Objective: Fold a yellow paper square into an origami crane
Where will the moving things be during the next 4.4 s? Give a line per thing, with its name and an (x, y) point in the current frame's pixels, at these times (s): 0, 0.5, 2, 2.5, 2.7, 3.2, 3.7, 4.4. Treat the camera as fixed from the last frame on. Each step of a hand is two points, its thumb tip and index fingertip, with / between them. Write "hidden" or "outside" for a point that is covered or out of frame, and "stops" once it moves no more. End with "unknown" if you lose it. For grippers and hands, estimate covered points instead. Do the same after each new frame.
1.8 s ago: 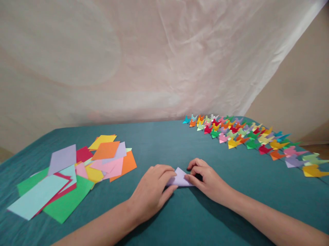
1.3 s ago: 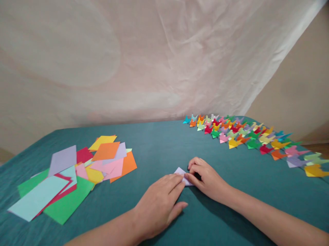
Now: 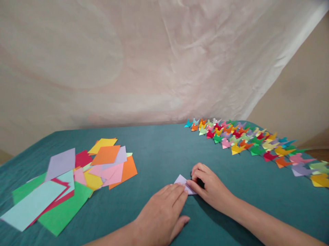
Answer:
lavender folded origami paper: (183, 183) (183, 183) (185, 186) (186, 186) (186, 186) (188, 188) (188, 188) (184, 188)
left hand: (189, 221)/(191, 195) (189, 220)/(191, 194) (184, 226)/(188, 198) (185, 230)/(187, 197) (186, 235)/(186, 196) (186, 237)/(188, 195) (188, 237)/(189, 197) (184, 230)/(183, 201)
right hand: (191, 181)/(195, 185) (195, 198)/(187, 195) (194, 207)/(185, 194) (198, 210)/(185, 196) (198, 208)/(187, 196) (208, 204)/(204, 198) (205, 201)/(196, 193) (199, 206)/(190, 194)

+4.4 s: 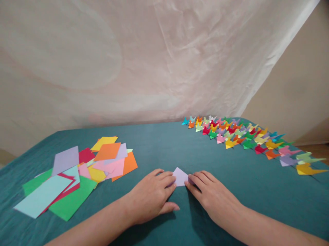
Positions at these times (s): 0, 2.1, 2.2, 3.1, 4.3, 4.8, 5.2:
lavender folded origami paper: (180, 178) (179, 184) (183, 186) (180, 184) (178, 185) (181, 175) (179, 175)
right hand: (193, 193)/(186, 183) (193, 183)/(184, 185) (194, 183)/(184, 186) (190, 187)/(184, 190) (191, 190)/(185, 189) (194, 183)/(189, 185) (190, 183)/(190, 185)

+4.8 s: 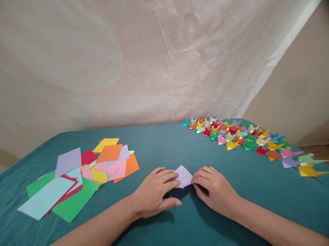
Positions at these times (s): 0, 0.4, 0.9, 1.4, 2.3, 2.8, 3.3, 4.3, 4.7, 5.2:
left hand: (180, 202)/(184, 186) (177, 184)/(178, 187) (176, 185)/(180, 169) (189, 213)/(190, 180) (186, 210)/(189, 179) unknown
right hand: (196, 184)/(191, 187) (192, 184)/(192, 186) (191, 174)/(194, 181) (191, 174)/(195, 181) (192, 174)/(196, 179) (191, 173)/(195, 177) (189, 177)/(182, 175) (195, 186)/(182, 180) (193, 190)/(183, 183) (196, 186)/(190, 183)

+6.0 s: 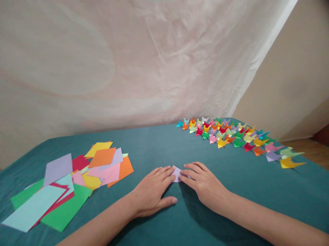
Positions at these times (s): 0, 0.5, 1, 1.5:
left hand: (177, 203)/(178, 178) (176, 200)/(180, 181) (175, 202)/(178, 181) (173, 195)/(171, 184)

